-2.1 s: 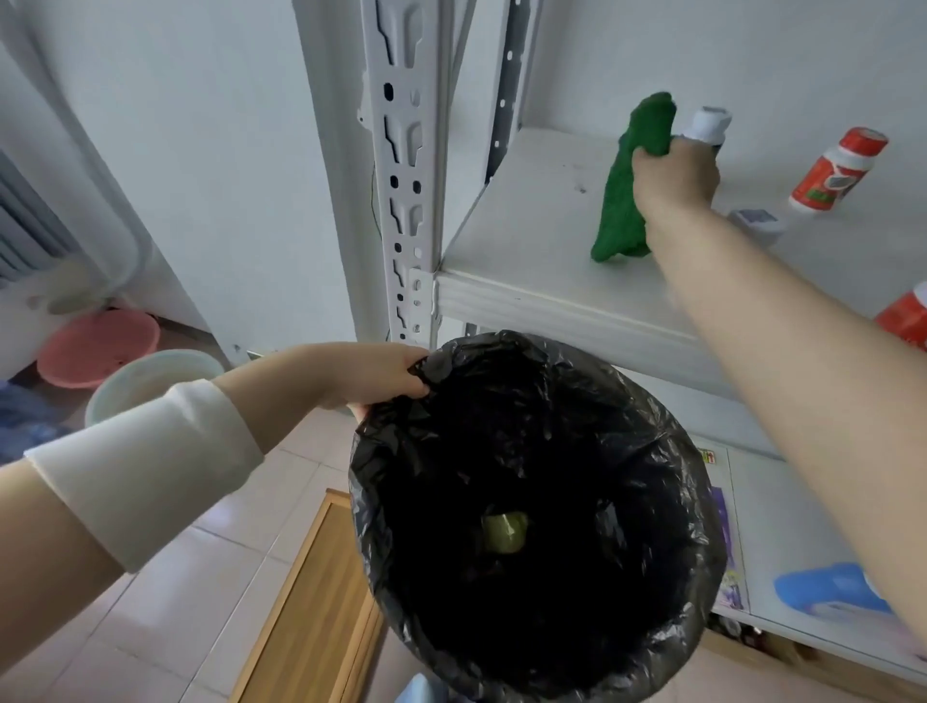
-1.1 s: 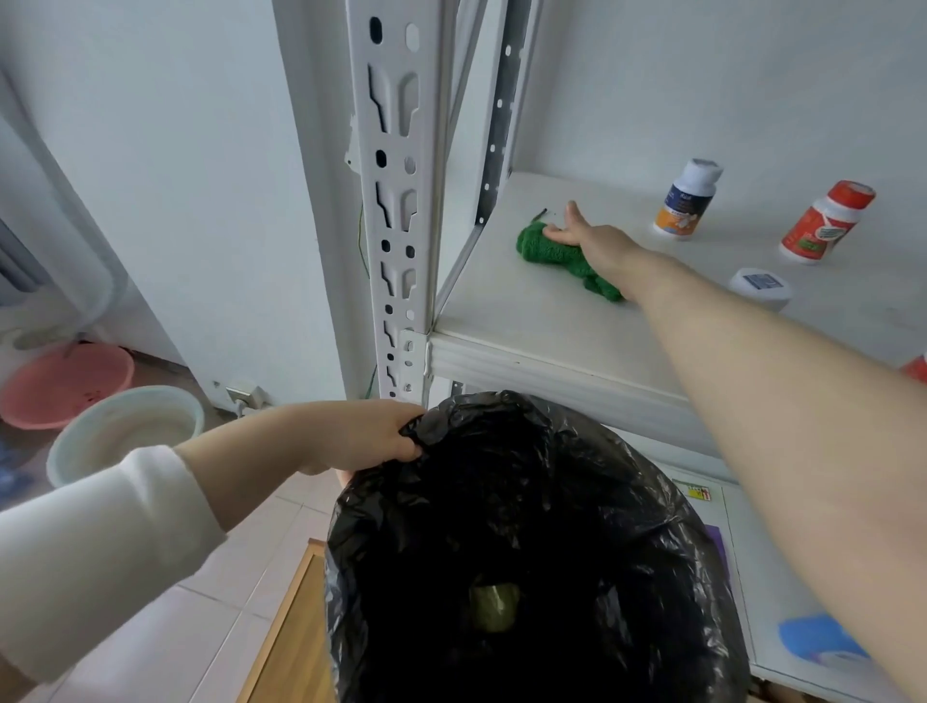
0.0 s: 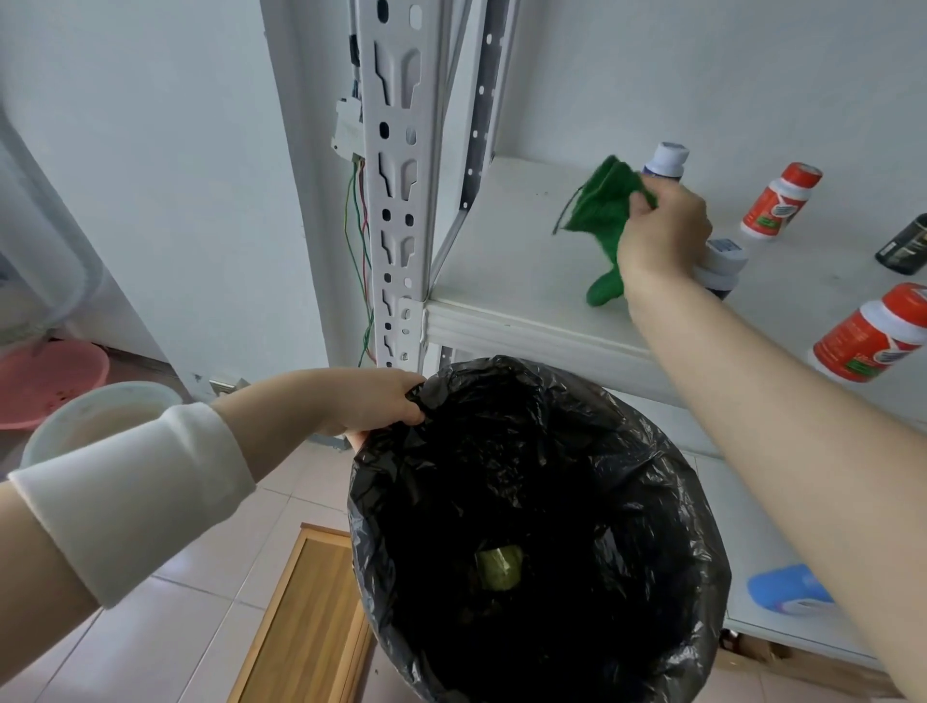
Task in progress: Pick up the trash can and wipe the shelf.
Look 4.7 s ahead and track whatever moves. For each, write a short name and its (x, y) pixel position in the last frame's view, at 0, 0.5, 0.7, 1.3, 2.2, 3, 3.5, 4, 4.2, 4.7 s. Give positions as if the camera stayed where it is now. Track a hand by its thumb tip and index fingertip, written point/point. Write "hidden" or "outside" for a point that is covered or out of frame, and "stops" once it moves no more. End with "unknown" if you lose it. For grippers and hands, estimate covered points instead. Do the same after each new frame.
green cleaning cloth: (605, 220) (535, 271) (513, 310) (555, 309) (539, 198) (505, 345) (518, 268) (562, 413) (698, 413) outside
trash can with black liner: (537, 533) (536, 541) (540, 548) (522, 541) (492, 484) (502, 530) (499, 529) (522, 550) (585, 579) (905, 686)
left hand: (420, 419)/(442, 417) (419, 421)/(441, 417) (414, 424)/(437, 422) (383, 447)/(411, 433) (352, 453)/(392, 430) (358, 447)/(393, 431) (360, 449)/(399, 431) (389, 466)/(431, 448) (450, 493)/(490, 476) (735, 591)/(784, 574)
right hand: (647, 196)/(636, 176) (540, 262)/(528, 243) (511, 303)/(491, 276) (544, 290)/(536, 249) (558, 173)/(562, 176) (489, 331)/(458, 304) (517, 256)/(508, 232) (552, 382)/(524, 354) (688, 368)/(683, 339) outside

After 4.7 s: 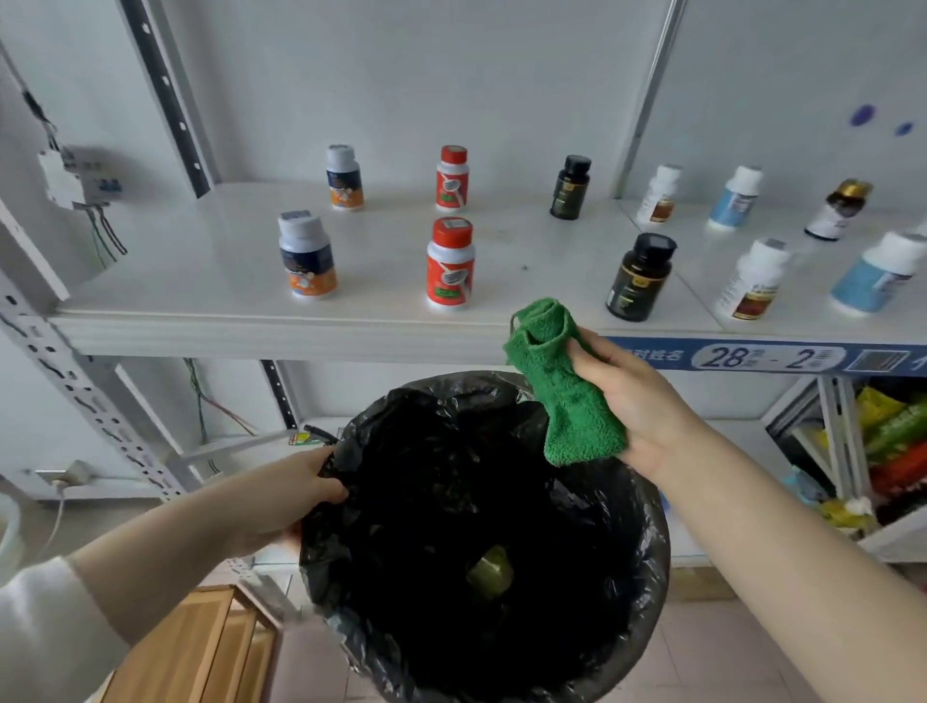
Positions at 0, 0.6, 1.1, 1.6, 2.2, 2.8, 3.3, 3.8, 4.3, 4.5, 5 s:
green cleaning cloth: (562, 381) (568, 270) (566, 216) (502, 231) (510, 282) (541, 279) (551, 364) (525, 317) (561, 313) (530, 364) (735, 468)
trash can with black liner: (485, 539) (529, 507) (556, 474) (543, 447) (554, 473) (556, 481) (551, 497) (550, 507) (553, 511) (560, 519) (702, 575)
left hand: (343, 501)/(382, 474) (390, 452)/(423, 433) (411, 432)/(439, 419) (414, 420)/(437, 402) (413, 423)/(441, 413) (415, 423)/(442, 411) (411, 443)/(442, 429) (410, 447)/(441, 433) (415, 448)/(451, 433) (422, 451)/(458, 436) (556, 505)/(592, 481)
right hand: (558, 342)/(540, 321) (569, 237)/(560, 223) (586, 196)/(578, 192) (503, 218)/(494, 211) (502, 265)/(482, 260) (533, 248)/(519, 233) (523, 336)/(497, 320) (514, 309)/(498, 290) (558, 289)/(546, 265) (515, 336)/(495, 316) (717, 424)/(706, 433)

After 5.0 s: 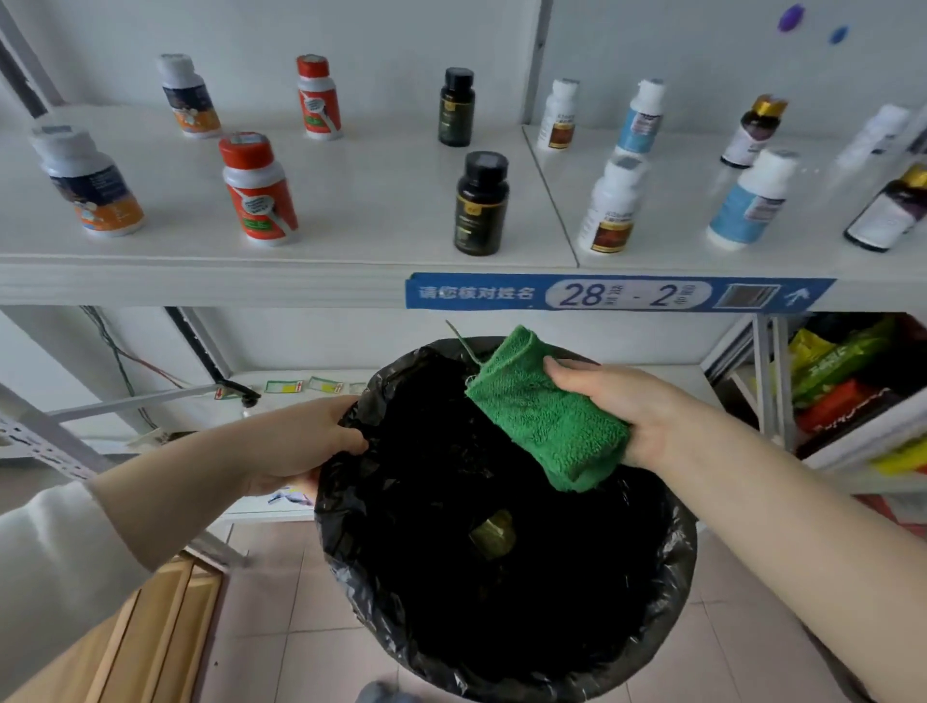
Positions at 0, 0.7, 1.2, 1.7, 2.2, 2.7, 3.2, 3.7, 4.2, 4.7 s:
green cleaning cloth: (546, 410) (884, 442) outside outside outside outside outside (898, 168) outside outside
trash can with black liner: (505, 519) (830, 503) (884, 455) outside outside outside outside outside outside outside
left hand: (363, 453)/(405, 427) (676, 420)/(704, 404) (736, 373)/(760, 364) (832, 377)/(849, 365) outside outside outside outside outside outside
right hand: (533, 365)/(521, 374) (881, 393)/(850, 404) (925, 370)/(896, 381) outside outside outside outside (912, 154)/(887, 152) outside outside

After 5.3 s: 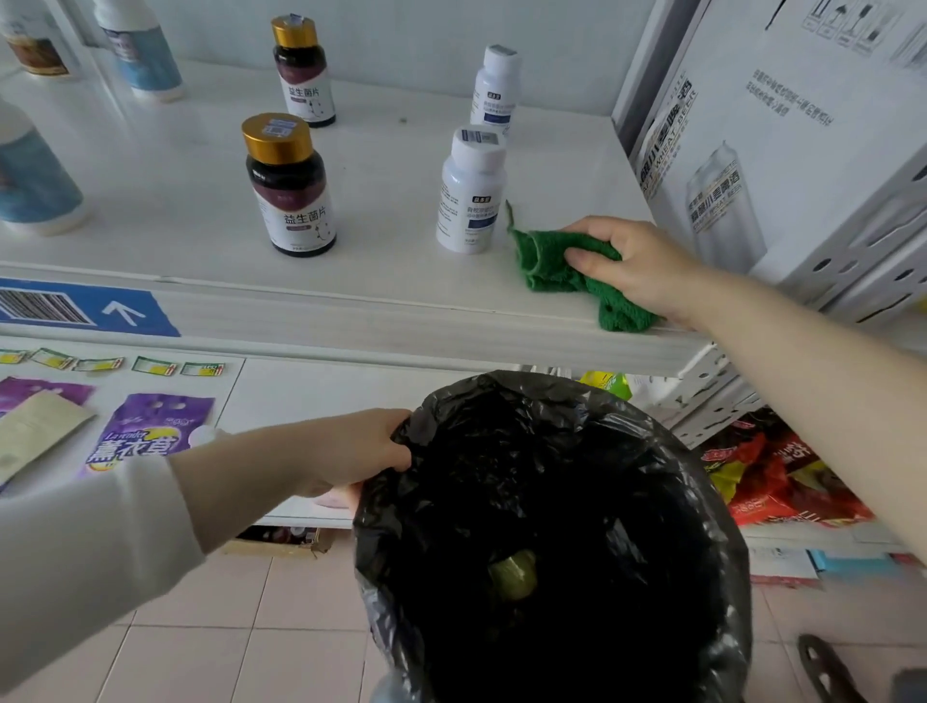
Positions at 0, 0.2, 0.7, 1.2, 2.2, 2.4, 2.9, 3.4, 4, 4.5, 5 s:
green cleaning cloth: (575, 272) (588, 278) (583, 270) (658, 280) (530, 293) (604, 319) (518, 289) (647, 270) (525, 301) (654, 323) (487, 284)
trash can with black liner: (552, 544) (548, 512) (531, 482) (528, 475) (527, 479) (529, 478) (522, 478) (524, 478) (516, 482) (523, 480) (515, 481)
left hand: (403, 467)/(440, 456) (400, 440)/(431, 426) (392, 420)/(424, 404) (390, 410)/(417, 393) (383, 422)/(417, 405) stops
right hand: (556, 256)/(539, 239) (574, 244)/(556, 220) (569, 255)/(546, 221) (673, 236)/(664, 195) (518, 289)/(491, 265) (596, 271)/(575, 223) (506, 287)/(491, 263) (668, 222)/(660, 207) (515, 335)/(506, 266) (636, 301)/(657, 230) (480, 307)/(486, 247)

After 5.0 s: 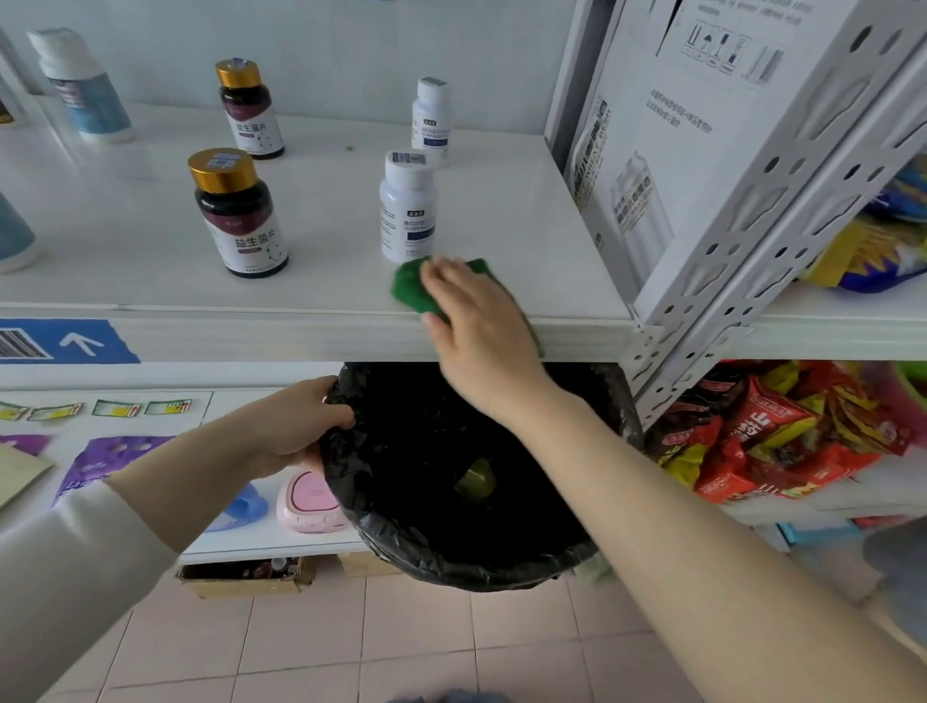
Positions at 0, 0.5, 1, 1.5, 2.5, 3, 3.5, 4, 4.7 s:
green cleaning cloth: (432, 290) (542, 317) (524, 409) (399, 374) (317, 251) (288, 201) (360, 148) (351, 170) (323, 240)
trash can with black liner: (478, 473) (481, 474) (471, 486) (367, 489) (306, 462) (299, 455) (296, 436) (290, 439) (287, 450)
left hand: (349, 425)/(378, 405) (345, 437)/(376, 417) (327, 470)/(355, 444) (197, 504)/(229, 465) (148, 421)/(185, 396) (140, 415)/(177, 392) (150, 402)/(160, 384) (147, 405)/(160, 385) (144, 406)/(168, 390)
right hand: (427, 310)/(428, 257) (540, 332)/(537, 269) (509, 369)/(503, 337) (398, 323)/(374, 315) (308, 194)/(323, 185) (283, 138)/(295, 136) (376, 108)/(375, 107) (343, 153)/(336, 130) (319, 213)/(301, 186)

